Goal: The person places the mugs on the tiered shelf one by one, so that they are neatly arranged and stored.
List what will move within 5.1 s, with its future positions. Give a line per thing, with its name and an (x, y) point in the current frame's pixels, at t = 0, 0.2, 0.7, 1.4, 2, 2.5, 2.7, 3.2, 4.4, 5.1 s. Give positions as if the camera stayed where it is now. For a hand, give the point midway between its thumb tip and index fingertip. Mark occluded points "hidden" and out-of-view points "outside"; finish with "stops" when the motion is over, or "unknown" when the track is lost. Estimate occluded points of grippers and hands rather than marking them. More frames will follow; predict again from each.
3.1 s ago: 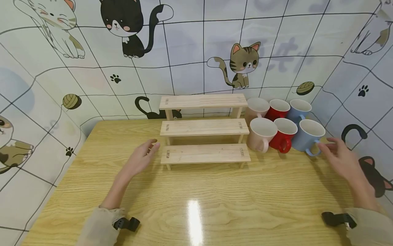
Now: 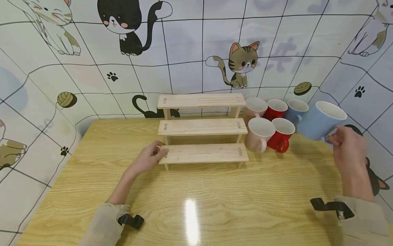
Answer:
light blue mug: (322, 121) (325, 114) (318, 100) (268, 90) (225, 93) (201, 94) (196, 92) (184, 89) (176, 85) (176, 86)
right hand: (338, 130) (342, 124) (343, 114) (291, 100) (246, 100) (221, 98) (214, 97) (205, 90) (195, 82) (203, 77)

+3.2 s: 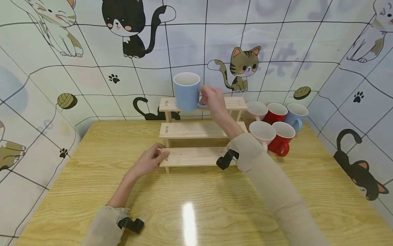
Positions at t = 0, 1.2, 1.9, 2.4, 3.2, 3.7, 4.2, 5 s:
light blue mug: (187, 92) (178, 88) stops
right hand: (207, 93) (197, 85) (205, 80) (225, 80) (265, 87) (290, 101) (306, 113) (302, 125)

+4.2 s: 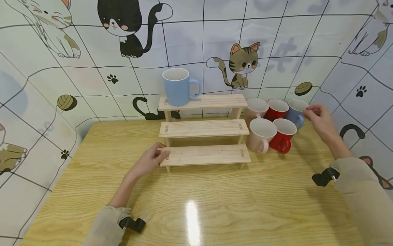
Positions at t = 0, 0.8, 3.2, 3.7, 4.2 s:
light blue mug: (296, 112) (296, 112) (314, 111) (313, 99) (312, 84)
right hand: (307, 109) (304, 122) (325, 120) unknown

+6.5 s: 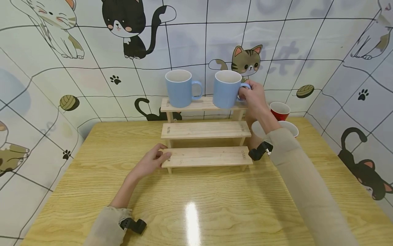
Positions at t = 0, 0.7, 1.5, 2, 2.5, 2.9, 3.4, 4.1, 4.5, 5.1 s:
red mug with white interior: (290, 129) (290, 129) (290, 129) (290, 129) (290, 129) (290, 129) (290, 129) (290, 129) (288, 138) (288, 137)
right hand: (245, 91) (242, 88) (251, 84) (274, 89) (297, 103) (308, 117) (309, 133) (295, 146) (288, 148) (292, 148)

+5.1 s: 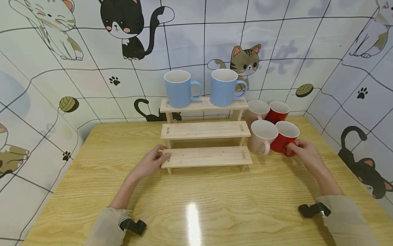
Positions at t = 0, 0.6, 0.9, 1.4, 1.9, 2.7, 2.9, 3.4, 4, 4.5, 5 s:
red mug with white interior: (285, 137) (287, 137) (290, 139) hidden hidden (250, 127) (237, 128) (210, 127) (189, 123) (182, 120) (182, 121)
right hand: (291, 148) (299, 145) (307, 143) unknown

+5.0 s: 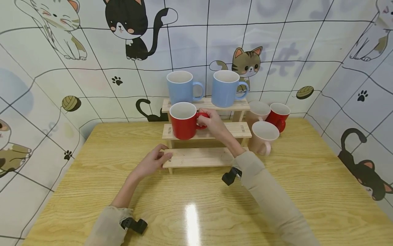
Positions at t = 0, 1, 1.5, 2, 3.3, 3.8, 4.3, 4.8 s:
red mug with white interior: (278, 115) (278, 115) (278, 115) (278, 115) (278, 115) (278, 116) (279, 119) (282, 125)
right hand: (204, 121) (218, 118) (236, 118) (260, 119) (286, 123) (283, 123) (287, 126) (294, 131)

